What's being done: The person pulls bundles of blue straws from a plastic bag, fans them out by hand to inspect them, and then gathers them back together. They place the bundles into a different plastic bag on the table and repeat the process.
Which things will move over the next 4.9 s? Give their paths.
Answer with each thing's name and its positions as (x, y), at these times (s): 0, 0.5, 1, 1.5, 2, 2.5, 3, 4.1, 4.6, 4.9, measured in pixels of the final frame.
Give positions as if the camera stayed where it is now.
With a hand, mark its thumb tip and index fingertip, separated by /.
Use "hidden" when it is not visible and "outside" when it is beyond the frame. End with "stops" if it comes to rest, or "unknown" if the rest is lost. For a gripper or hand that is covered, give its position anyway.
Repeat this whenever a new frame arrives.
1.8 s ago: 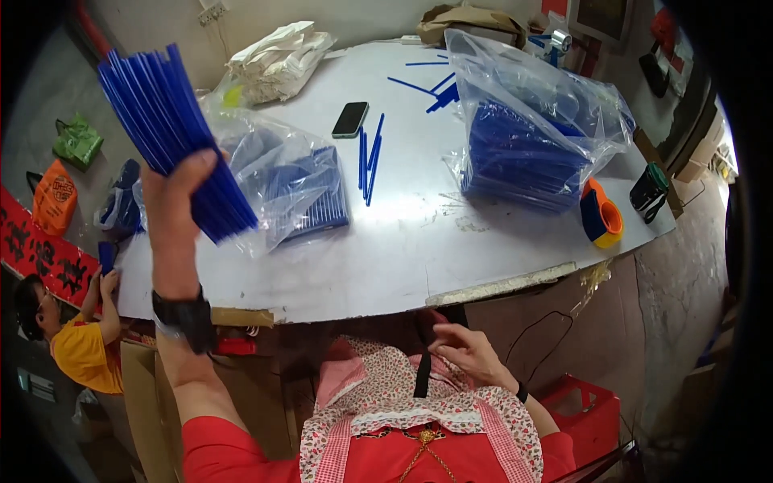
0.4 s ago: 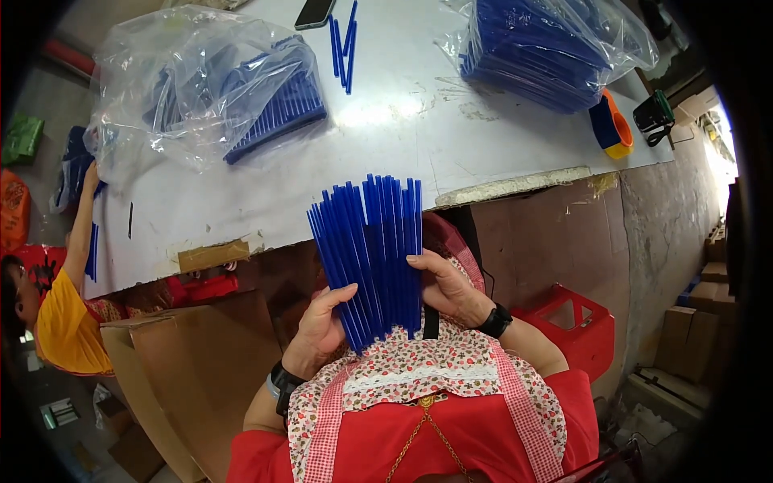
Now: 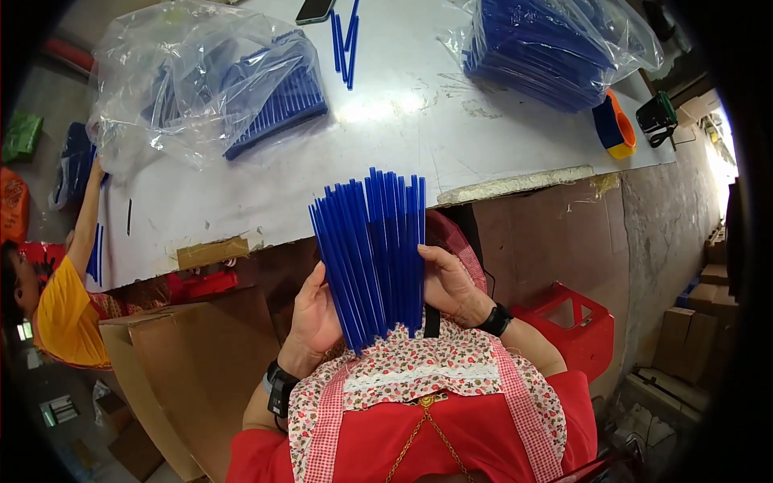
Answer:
bundle of blue straws: (372, 256) (372, 256) (371, 256) (370, 257) (369, 257) (376, 256) (392, 226) (363, 244) (367, 241) (385, 248)
left hand: (316, 262)/(354, 256) (313, 264)/(351, 258) (310, 266)/(350, 262) (297, 266)/(344, 257) (285, 266)/(342, 259) (392, 292)/(396, 272) (403, 286)/(388, 250) (340, 291)/(360, 272) (374, 287)/(379, 267) (402, 297)/(409, 277)
right hand: (420, 246)/(394, 243) (422, 243)/(396, 241) (398, 267)/(385, 254) (409, 266)/(395, 251) (415, 263)/(394, 249) (389, 272)/(372, 261) (381, 263)/(381, 231) (417, 239)/(394, 237) (399, 245)/(378, 240) (388, 262)/(368, 250)

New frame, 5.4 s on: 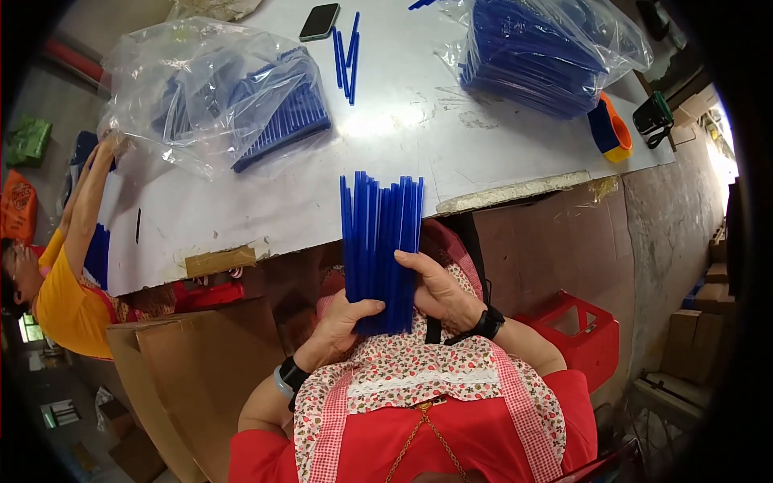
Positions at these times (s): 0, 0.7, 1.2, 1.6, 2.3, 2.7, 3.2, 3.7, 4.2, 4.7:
bundle of blue straws: (380, 254) (375, 258) (372, 258) (369, 256) (360, 264) (375, 274) (398, 254) (399, 259) (394, 255) (391, 257)
left hand: (385, 303)/(387, 282) (355, 305)/(368, 288) (353, 305)/(366, 288) (401, 305)/(396, 279) (365, 338)/(375, 301) (345, 252)/(391, 297) (386, 282)/(388, 268) (398, 297)/(400, 273) (402, 290)/(393, 263) (396, 293)/(386, 269)
right hand: (395, 255)/(378, 249) (416, 245)/(390, 243) (418, 243)/(390, 243) (394, 250)/(377, 247) (404, 292)/(382, 259) (393, 299)/(372, 270) (392, 259)/(379, 249) (415, 246)/(394, 240) (408, 264)/(395, 251) (418, 261)/(398, 251)

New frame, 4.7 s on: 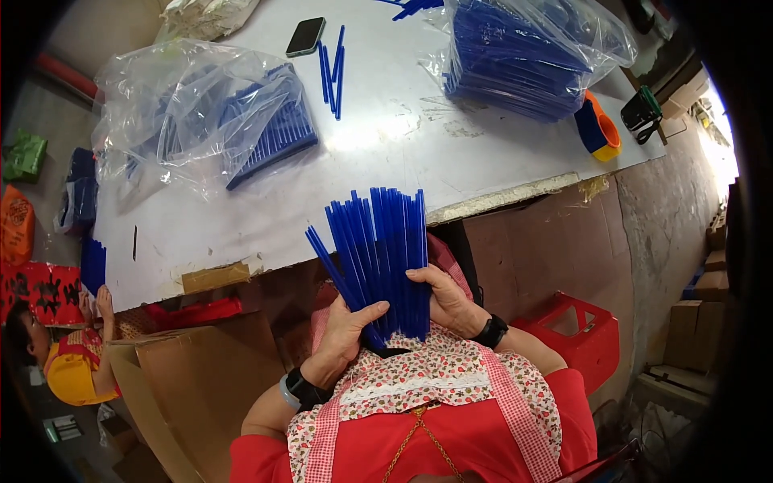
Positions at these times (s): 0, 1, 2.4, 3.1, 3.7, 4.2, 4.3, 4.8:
bundle of blue straws: (382, 268) (381, 270) (493, 145) outside hidden hidden hidden hidden
left hand: (388, 303)/(378, 280) (360, 313)/(370, 291) (490, 211)/(485, 205) outside (400, 19)/(428, 3) (230, 127)/(229, 121) (241, 115)/(233, 103) (247, 136)/(237, 138)
right hand: (408, 271)/(388, 262) (416, 270)/(392, 264) (497, 131)/(477, 118) outside (538, 27)/outside (545, 65)/(529, 32) (543, 73)/(528, 42) (525, 106)/(509, 79)

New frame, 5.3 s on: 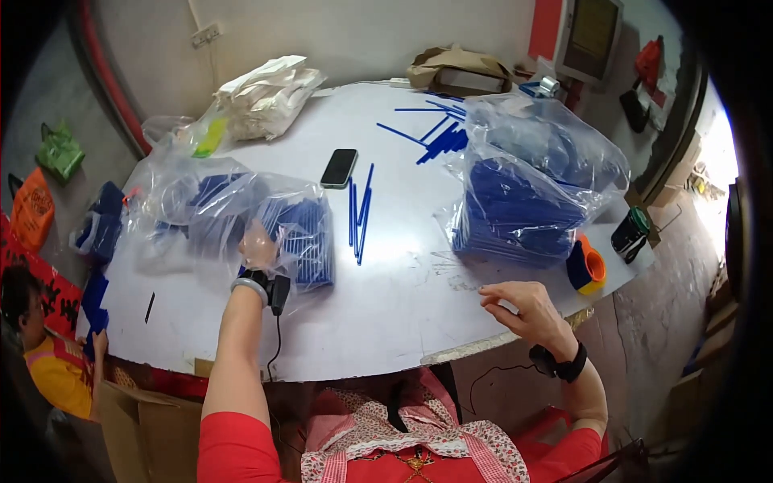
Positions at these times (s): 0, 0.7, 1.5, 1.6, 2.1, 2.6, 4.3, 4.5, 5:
bundle of blue straws: hidden (372, 387) (374, 400) (372, 400) (374, 397) (372, 398) (381, 391) (381, 390) (389, 395)
left hand: (267, 237)/(258, 225) (386, 409)/(384, 381) (366, 418)/(369, 404) (361, 419)/(365, 405) (355, 416)/(359, 403) (352, 412)/(358, 401) (361, 413)/(363, 399) (363, 413)/(365, 397) (401, 427)/(408, 413)
right hand: (493, 306)/(485, 290) (398, 407)/(384, 387) (394, 403)/(385, 389) (395, 404)/(385, 390) (398, 400)/(389, 386) (395, 401)/(386, 388) (410, 399)/(395, 385) (409, 397)/(394, 384) (395, 404)/(375, 393)

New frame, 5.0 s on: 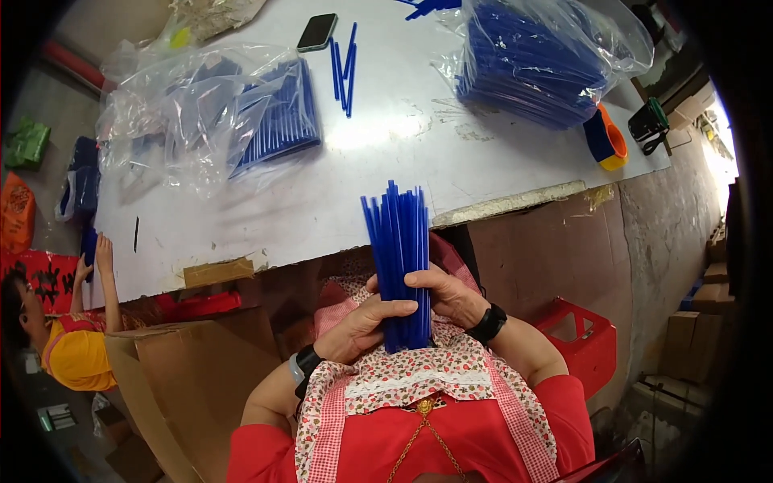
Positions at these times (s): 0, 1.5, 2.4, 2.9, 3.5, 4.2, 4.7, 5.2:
bundle of blue straws: (400, 267) (376, 265) (373, 262) (386, 257) (421, 327) (420, 261) (443, 246) (396, 266)
left hand: (417, 308)/(423, 291) (365, 302)/(374, 289) (379, 300)/(381, 281) (411, 303)/(406, 274) (397, 352)/(422, 358) (418, 306)/(421, 294) (408, 303)/(402, 304) (391, 282)/(389, 265)
right hand: (409, 276)/(383, 267) (423, 257)/(401, 254) (408, 256)/(384, 254) (401, 262)/(411, 217) (420, 348)/(386, 332) (421, 298)/(412, 254) (446, 224)/(419, 224) (398, 269)/(385, 260)

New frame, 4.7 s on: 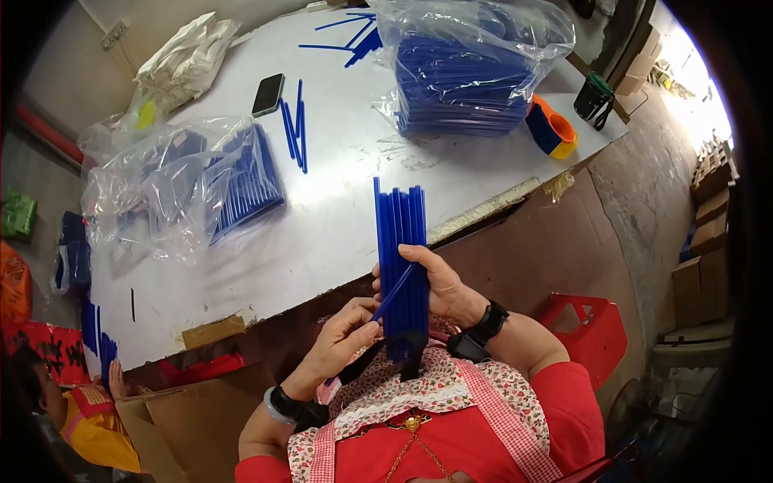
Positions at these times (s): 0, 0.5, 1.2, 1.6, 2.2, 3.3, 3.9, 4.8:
bundle of blue straws: (403, 273) (369, 300) (272, 225) (356, 305) (359, 308) (357, 309) (351, 313) (363, 272)
left hand: (382, 331)/(378, 333) (367, 315)/(364, 301) (275, 257)/(274, 226) (355, 326)/(357, 312) (343, 336)/(348, 322) (374, 335)/(368, 316) (355, 346)/(353, 326) (399, 329)/(403, 305)
right hand: (401, 252)/(379, 258) (370, 303)/(359, 297) (266, 236)/(253, 225) (371, 312)/(360, 307) (386, 307)/(373, 304) (377, 310)/(364, 310) (389, 302)/(373, 297) (375, 319)/(345, 294)

